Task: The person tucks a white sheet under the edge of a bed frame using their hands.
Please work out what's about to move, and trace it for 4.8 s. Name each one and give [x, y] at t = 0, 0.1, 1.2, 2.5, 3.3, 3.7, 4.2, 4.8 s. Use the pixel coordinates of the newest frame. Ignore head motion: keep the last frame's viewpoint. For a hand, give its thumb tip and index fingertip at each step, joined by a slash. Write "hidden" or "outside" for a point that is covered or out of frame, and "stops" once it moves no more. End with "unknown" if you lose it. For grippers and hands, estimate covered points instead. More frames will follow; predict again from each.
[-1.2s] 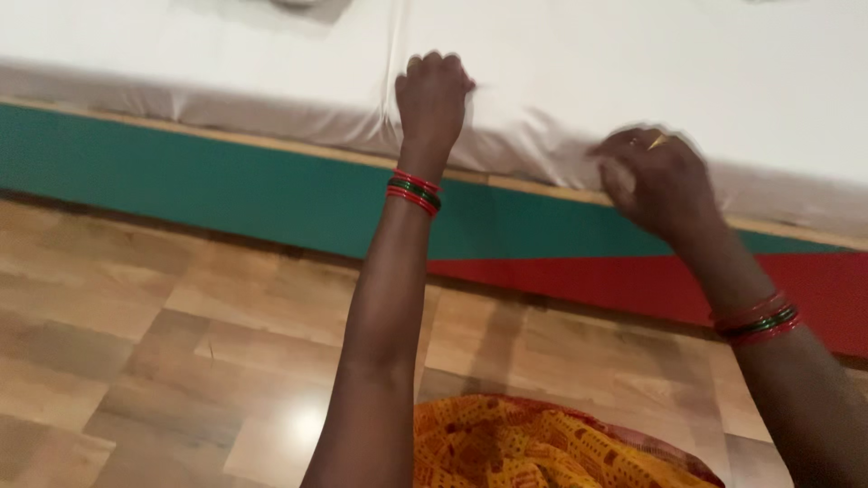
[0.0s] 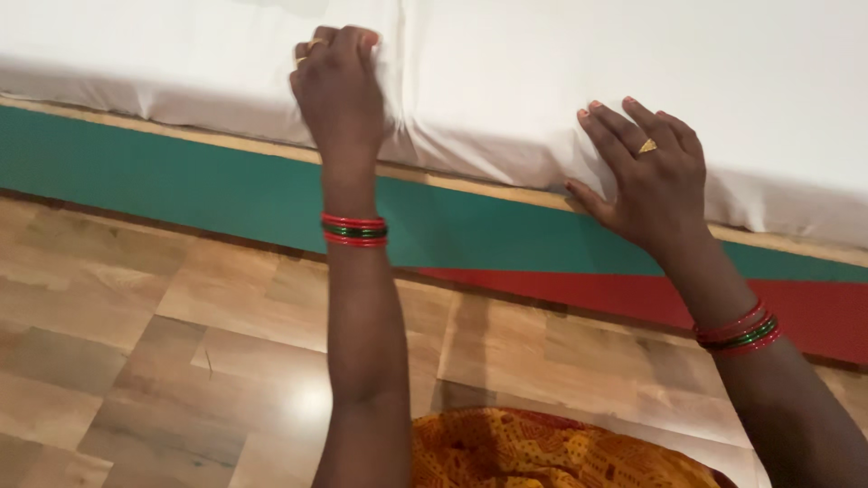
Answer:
white bed sheet: [522, 68] [525, 68] [496, 54] [605, 50] [619, 41] [643, 57] [671, 66] [624, 48]
left hand: [376, 41]/[373, 47] [385, 60]/[370, 59] [550, 173]/[545, 172] [655, 248]/[655, 224] [674, 261]/[676, 227] [685, 268]/[680, 249] [632, 266]/[638, 223] [630, 265]/[625, 230]
right hand: [571, 178]/[588, 115] [571, 177]/[597, 121] [583, 196]/[592, 148] [719, 255]/[722, 226] [662, 243]/[675, 220] [686, 250]/[680, 253] [695, 265]/[712, 253] [639, 269]/[650, 232]

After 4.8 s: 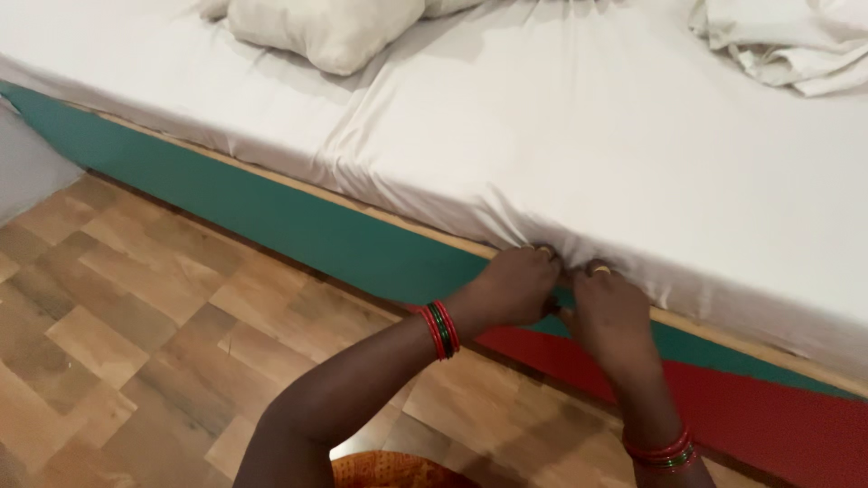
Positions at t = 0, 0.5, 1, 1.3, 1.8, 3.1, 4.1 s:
white bed sheet: [549, 125] [544, 126] [538, 129] [542, 129] [559, 129] [536, 123] [515, 120]
left hand: [553, 308]/[554, 277] [521, 283]/[522, 267] [524, 300]/[517, 267] [494, 277]/[495, 262] [498, 278]/[494, 260] [487, 260]/[467, 246] [444, 261]/[445, 228]
right hand: [559, 313]/[575, 282] [530, 308]/[539, 262] [531, 292]/[542, 269] [518, 292]/[530, 261] [498, 289]/[514, 252] [490, 288]/[515, 254] [461, 272]/[477, 236]

